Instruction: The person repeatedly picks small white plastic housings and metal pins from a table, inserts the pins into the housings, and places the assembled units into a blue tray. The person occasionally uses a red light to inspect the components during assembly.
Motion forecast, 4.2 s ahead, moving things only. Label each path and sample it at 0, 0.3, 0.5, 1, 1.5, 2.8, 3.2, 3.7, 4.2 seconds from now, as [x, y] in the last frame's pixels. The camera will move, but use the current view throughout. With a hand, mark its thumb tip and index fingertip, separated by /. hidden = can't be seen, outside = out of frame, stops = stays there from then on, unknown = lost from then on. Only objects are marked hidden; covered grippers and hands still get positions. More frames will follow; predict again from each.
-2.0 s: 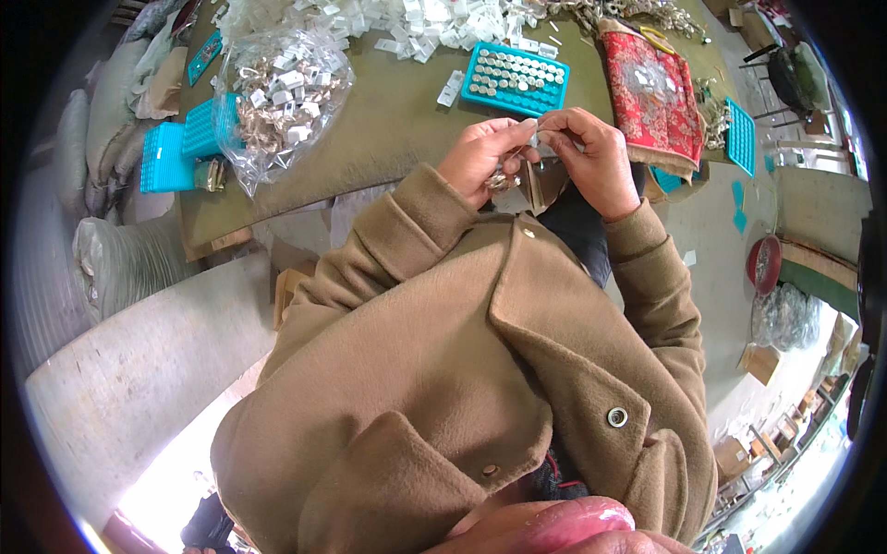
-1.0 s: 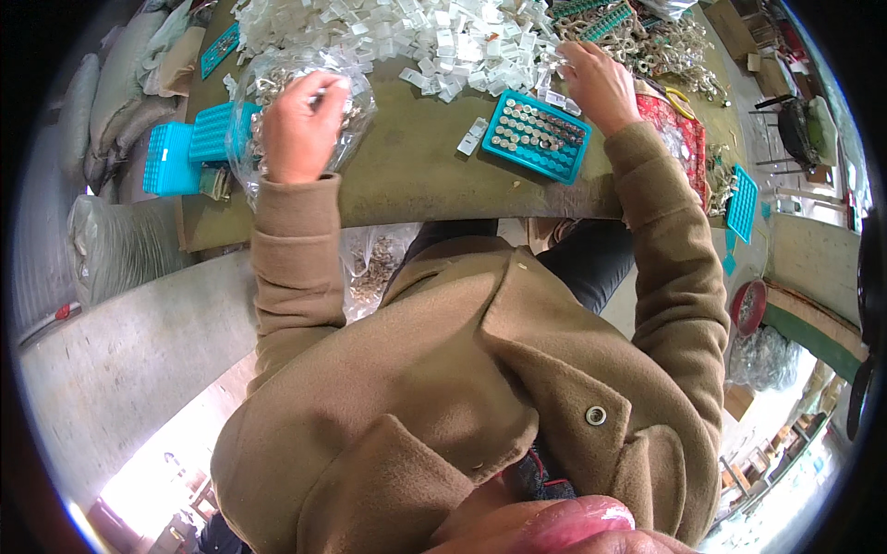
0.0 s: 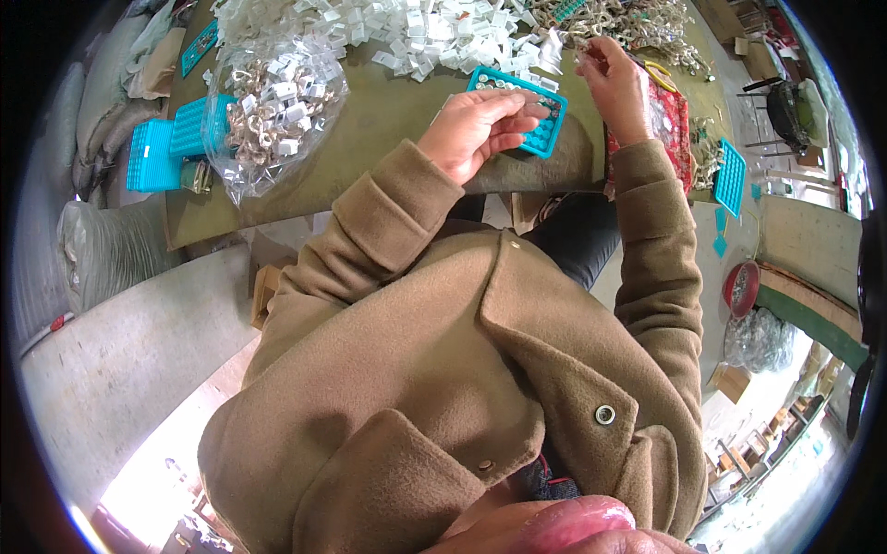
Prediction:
white hinged plastic housing: [534, 108] [514, 76] [503, 84] [484, 98] [477, 118] [471, 134] [466, 131] [472, 143] [454, 126]
bundled LED wire with small circuit board: [581, 65] [547, 63] [525, 84] [548, 69] [488, 112] [468, 176] [463, 175] [503, 159] [519, 162]
left hand: [514, 93]/[532, 96] [496, 65]/[516, 78] [485, 71]/[503, 76] [461, 105]/[486, 103] [467, 110]/[482, 108] [486, 141]/[493, 149] [487, 146]/[491, 146] [491, 148]/[487, 142] [450, 102]/[481, 107]
right hand: [581, 55]/[586, 45] [550, 73]/[552, 60] [531, 88]/[532, 73] [541, 80]/[536, 76] [487, 105]/[497, 93] [510, 144]/[501, 127] [515, 143]/[514, 134] [508, 146]/[511, 141] [522, 139]/[523, 135]

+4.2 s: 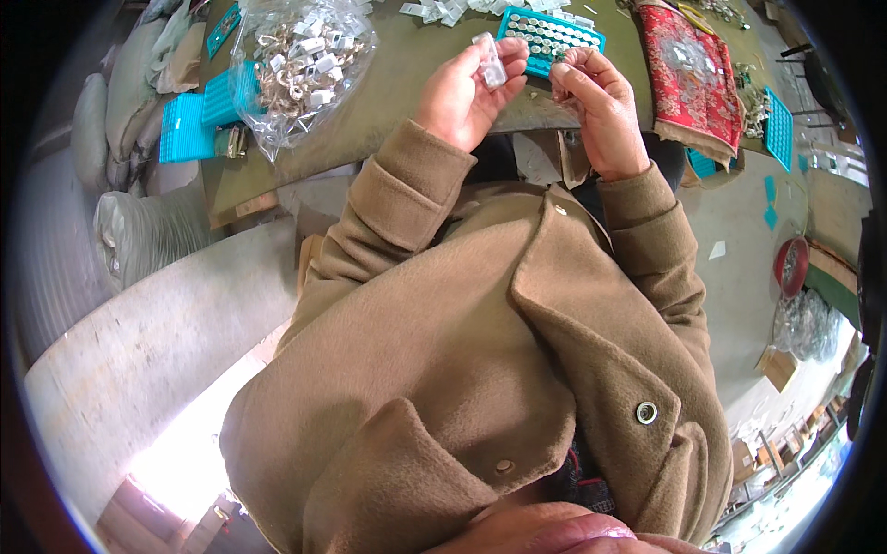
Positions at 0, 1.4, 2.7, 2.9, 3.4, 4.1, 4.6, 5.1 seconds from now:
white hinged plastic housing: [489, 61] [548, 45] [497, 62] [490, 71] [495, 76] [472, 65] [499, 70] [527, 80]
bundled LED wire with small circuit board: [561, 91] [540, 96] [527, 95] [529, 102] [523, 112] [507, 102] [529, 112] [557, 126]
left hand: [482, 37]/[515, 42] [536, 63]/[541, 53] [477, 65]/[501, 68] [484, 83]/[498, 81] [489, 90]/[501, 87] [467, 78]/[481, 74] [491, 84]/[505, 81] [516, 89]/[529, 90]
right hand: [562, 67]/[562, 64] [545, 73]/[543, 67] [534, 96]/[540, 82] [559, 86]/[563, 79] [525, 58]/[522, 51] [524, 60]/[513, 47] [611, 53]/[608, 41] [581, 70]/[579, 61]

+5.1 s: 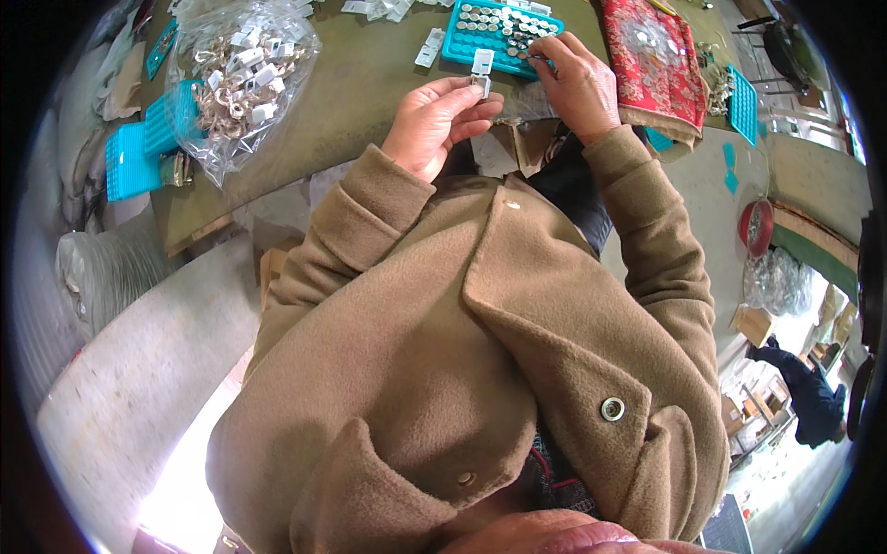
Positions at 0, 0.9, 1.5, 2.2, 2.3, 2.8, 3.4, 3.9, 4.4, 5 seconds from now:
white hinged plastic housing: [481, 73] [482, 72] [486, 56] [500, 67] [499, 66] [482, 60] [500, 60] [506, 63] [514, 62] [500, 76]
bundled LED wire with small circuit board: [516, 119] [513, 118] [514, 99] [510, 105] [510, 105] [508, 109] [514, 113] hidden hidden hidden
left hand: [470, 84]/[484, 84] [473, 83]/[485, 82] [480, 71]/[491, 67] [494, 83]/[499, 70] [491, 83]/[498, 73] [472, 67]/[483, 72] [492, 77]/[503, 75] [501, 83]/[503, 66] [495, 76]/[512, 73] [468, 82]/[494, 81]
right hand: [537, 58]/[536, 49] [545, 58]/[542, 48] [528, 58]/[526, 51] [510, 86]/[511, 74] [510, 89]/[505, 76] [514, 52]/[506, 44] [516, 69]/[516, 56] [517, 81]/[514, 72] [526, 65]/[513, 71] [515, 67]/[495, 66]

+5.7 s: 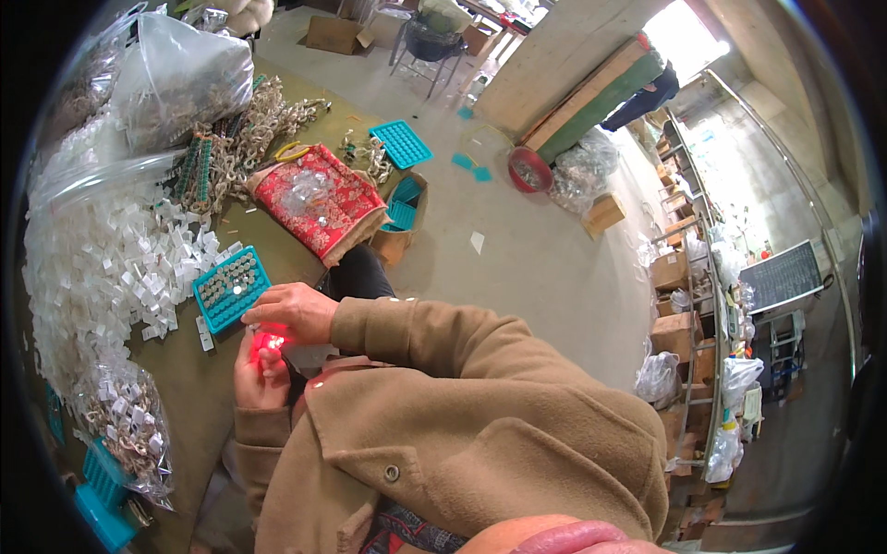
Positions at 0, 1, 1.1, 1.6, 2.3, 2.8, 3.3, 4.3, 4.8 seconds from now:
white hinged plastic housing: [256, 330] [294, 297] [295, 298] [305, 299] [304, 303] [304, 301] [305, 299] [290, 271] [274, 269]
bundled LED wire with small circuit board: [272, 343] [310, 338] [314, 343] [319, 337] [319, 341] [319, 340] [323, 340] [314, 311] [299, 308]
left hand: [242, 329]/[254, 320] [297, 299]/[306, 296] [297, 300]/[306, 296] [291, 300]/[312, 296] [288, 304]/[311, 300] [289, 302]/[311, 298] [289, 302]/[312, 297] [272, 277]/[290, 266] [256, 275]/[273, 265]
right hand: [265, 330]/[248, 322] [326, 220]/[325, 213] [324, 220]/[324, 214] [326, 231]/[326, 224] [326, 212]/[326, 210] [330, 207]/[327, 206] [334, 214]/[318, 211] [313, 211]/[306, 211] [289, 239]/[283, 239]

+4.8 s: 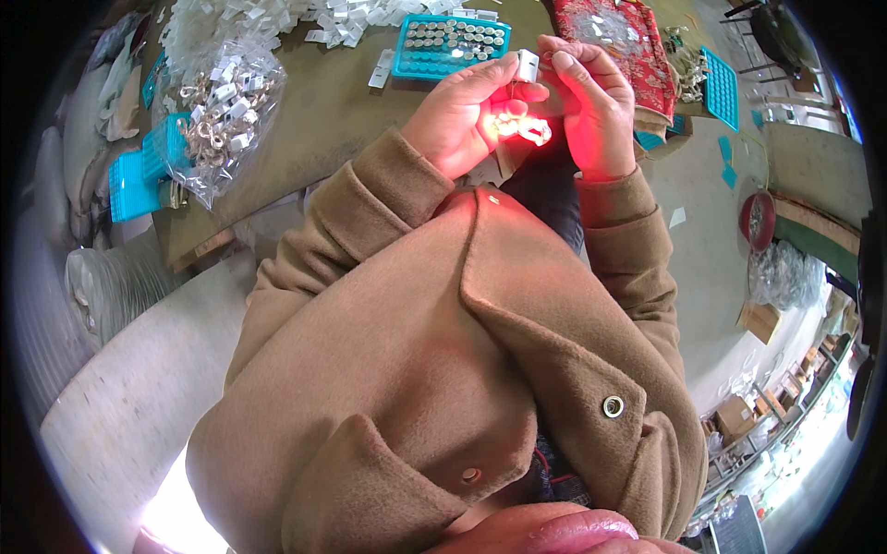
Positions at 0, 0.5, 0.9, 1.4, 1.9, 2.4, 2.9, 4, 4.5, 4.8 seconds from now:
white hinged plastic housing: [527, 66] [472, 74] [471, 82] [463, 87] [456, 95] [371, 55] hidden hidden hidden hidden
bundled LED wire with small circuit board: [520, 127] [467, 124] [459, 136] [452, 139] [445, 142] [386, 108] hidden hidden hidden hidden
left hand: [501, 55]/[528, 62] [451, 61]/[466, 70] [449, 75]/[469, 80] [451, 77]/[465, 88] [448, 84]/[459, 96] [371, 51]/[388, 56] [393, 88]/[375, 80] [388, 86]/[378, 86] [377, 73]/[367, 79] [380, 70]/[371, 78]
right hand: [570, 55]/[562, 48] [502, 70]/[487, 55] [490, 83]/[493, 75] [482, 89]/[482, 80] [476, 93]/[469, 86] outside outside outside outside outside

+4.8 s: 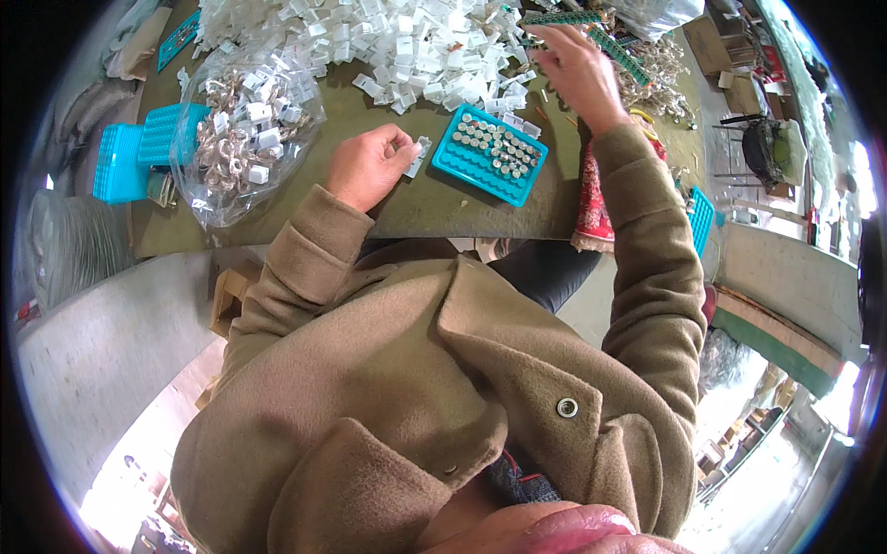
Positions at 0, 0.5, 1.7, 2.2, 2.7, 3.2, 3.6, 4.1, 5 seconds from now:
white hinged plastic housing: [417, 155] [417, 155] [417, 155] [417, 155] [420, 164] [450, 192] [460, 177] [479, 179] [446, 178]
bundled LED wire with small circuit board: hidden [560, 83] [463, 214] [461, 231] [478, 239] [469, 234] [469, 242] [474, 240] [477, 215]
left hand: [418, 147]/[405, 149] [415, 149]/[414, 150] [458, 195]/[460, 189] [442, 199]/[439, 194] [417, 161]/[415, 161] [447, 188]/[462, 183] [459, 191]/[468, 169] [460, 193]/[465, 168] [435, 173]/[450, 173]
right hand: [546, 49]/[541, 29] [566, 65]/[559, 53] [475, 186]/[476, 182] [494, 211]/[496, 209] [480, 211]/[484, 208] [478, 207]/[479, 198] [484, 200]/[477, 195] [476, 198]/[472, 195] [489, 198]/[491, 184]

